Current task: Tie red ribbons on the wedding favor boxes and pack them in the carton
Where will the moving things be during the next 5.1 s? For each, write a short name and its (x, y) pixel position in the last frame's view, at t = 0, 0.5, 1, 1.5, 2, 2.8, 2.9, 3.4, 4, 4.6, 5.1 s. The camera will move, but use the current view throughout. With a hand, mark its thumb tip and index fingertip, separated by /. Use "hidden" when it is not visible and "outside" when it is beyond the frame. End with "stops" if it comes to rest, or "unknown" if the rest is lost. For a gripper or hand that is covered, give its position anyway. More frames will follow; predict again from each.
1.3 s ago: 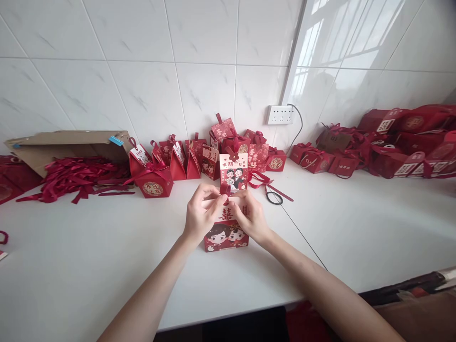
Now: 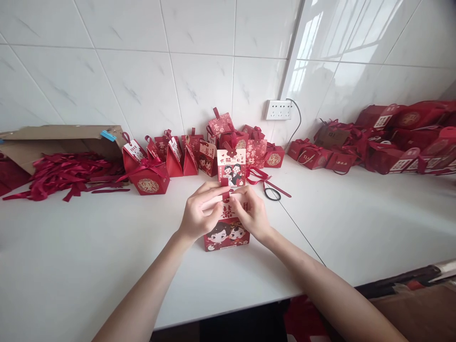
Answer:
red and cream favor box with cartoon couple faces: (227, 225) (226, 225) (226, 225) (227, 225) (228, 228) (228, 228) (228, 228) (228, 227) (232, 213) (242, 193) (240, 193)
left hand: (221, 200)/(233, 188) (223, 199)/(233, 188) (224, 198)/(228, 188) (224, 199)/(227, 184) (225, 201)/(229, 187) (225, 200)/(229, 184) (226, 201)/(229, 185) (226, 201)/(228, 184) (219, 189)/(208, 170) (232, 210)/(221, 183) (231, 210)/(216, 180)
right hand: (232, 197)/(234, 201) (232, 197)/(233, 200) (231, 198)/(233, 201) (232, 198)/(231, 199) (231, 199)/(236, 203) (232, 200)/(234, 201) (232, 200)/(234, 198) (231, 199)/(235, 199) (245, 184)/(248, 184) (258, 175)/(253, 170) (253, 183)/(252, 169)

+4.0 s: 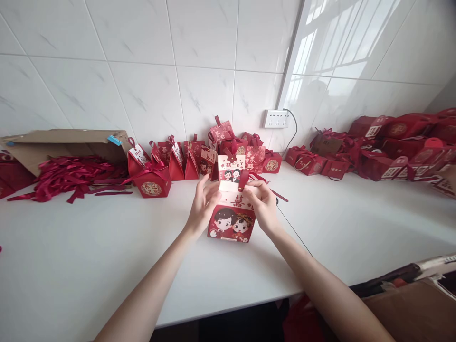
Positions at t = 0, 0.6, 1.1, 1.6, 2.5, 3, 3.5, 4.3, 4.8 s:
red and cream favor box with cartoon couple faces: (232, 216) (242, 197) (240, 196) (231, 191) (233, 189) (230, 193) (229, 188) stops
left hand: (220, 192)/(210, 175) (232, 213)/(223, 187) (232, 213)/(219, 184) (226, 203)/(225, 188) (213, 186)/(218, 189) (215, 188)/(217, 187) (212, 188)/(208, 180) (216, 194)/(208, 183) (216, 194)/(208, 183)
right hand: (245, 188)/(248, 188) (257, 180)/(252, 175) (253, 187)/(251, 174) (236, 198)/(235, 195) (250, 183)/(246, 182) (247, 183)/(240, 188) (247, 186)/(243, 184) (244, 188)/(241, 188) (244, 188)/(241, 188)

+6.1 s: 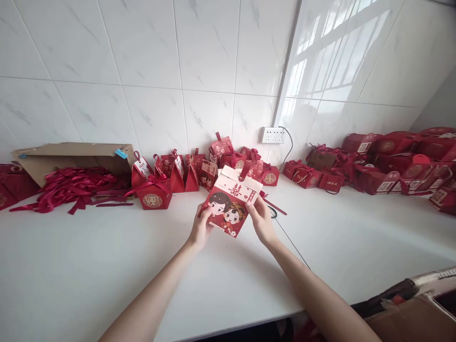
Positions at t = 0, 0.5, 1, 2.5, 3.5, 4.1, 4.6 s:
red and cream favor box with cartoon couple faces: (231, 202) (233, 206) (231, 208) (231, 200) (231, 203) (222, 211) (225, 210)
left hand: (213, 204)/(214, 202) (227, 219)/(211, 204) (226, 221)/(211, 205) (223, 212)/(209, 197) (212, 199)/(214, 205) (224, 220)/(209, 193) (225, 223)/(209, 198)
right hand: (246, 200)/(242, 194) (261, 191)/(256, 197) (259, 193)/(255, 196) (242, 201)/(237, 199) (246, 195)/(234, 203) (237, 213)/(233, 205) (237, 214)/(234, 208)

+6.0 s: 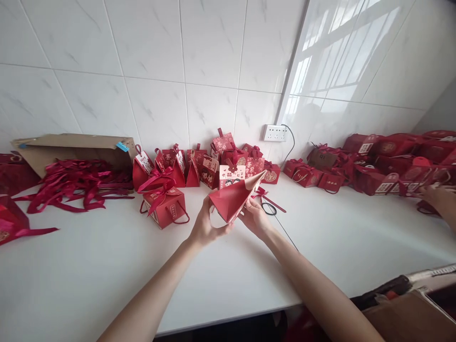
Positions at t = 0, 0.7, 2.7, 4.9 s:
red favor box with ribbon bow and cord handles: (165, 204) (165, 204) hidden (154, 207)
left hand: (233, 224)/(220, 194) (226, 203)/(225, 211) unknown
right hand: (243, 200)/(241, 200) (265, 189)/(251, 198) unknown

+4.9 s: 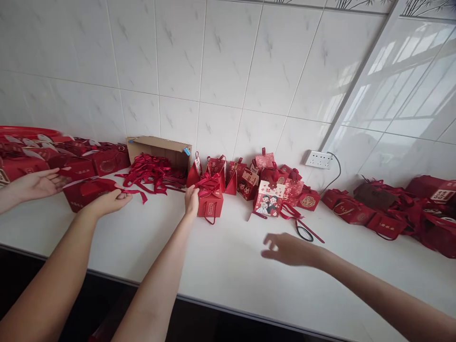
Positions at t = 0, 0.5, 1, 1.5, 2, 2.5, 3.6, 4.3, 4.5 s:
red favor box with ribbon bow and cord handles: (209, 200) (250, 218) stops
left hand: (210, 184)/(211, 173) (243, 205)/(241, 204) (249, 213)/(241, 200) (248, 212)/(241, 197) (244, 207)/(239, 211) (241, 205)/(236, 211) (252, 213)/(239, 199) stops

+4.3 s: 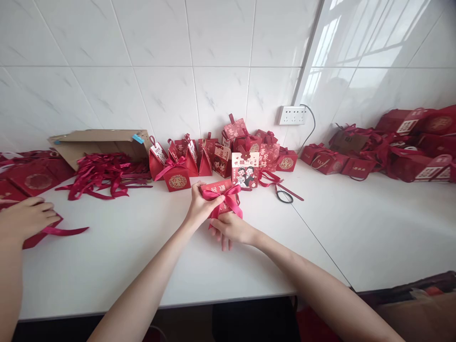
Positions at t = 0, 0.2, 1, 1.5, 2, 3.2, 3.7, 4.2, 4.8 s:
red favor box with ribbon bow and cord handles: (219, 199) (222, 199) (223, 199) (224, 199) (225, 196) (227, 196) (229, 193) (225, 191) (224, 190)
left hand: (222, 196)/(204, 185) (224, 197)/(206, 186) (226, 197)/(211, 186) (217, 192)/(210, 196) (213, 190)/(209, 200) (218, 192)/(210, 201) (218, 195)/(213, 197) (222, 197)/(218, 201) (229, 206)/(225, 210)
right hand: (208, 221)/(215, 235) (207, 223)/(216, 235) (231, 189)/(247, 197) (231, 187)/(239, 194) (236, 185)/(242, 193) (239, 184)/(245, 191) (235, 207)/(237, 171) (228, 203)/(238, 169) (223, 205)/(239, 170)

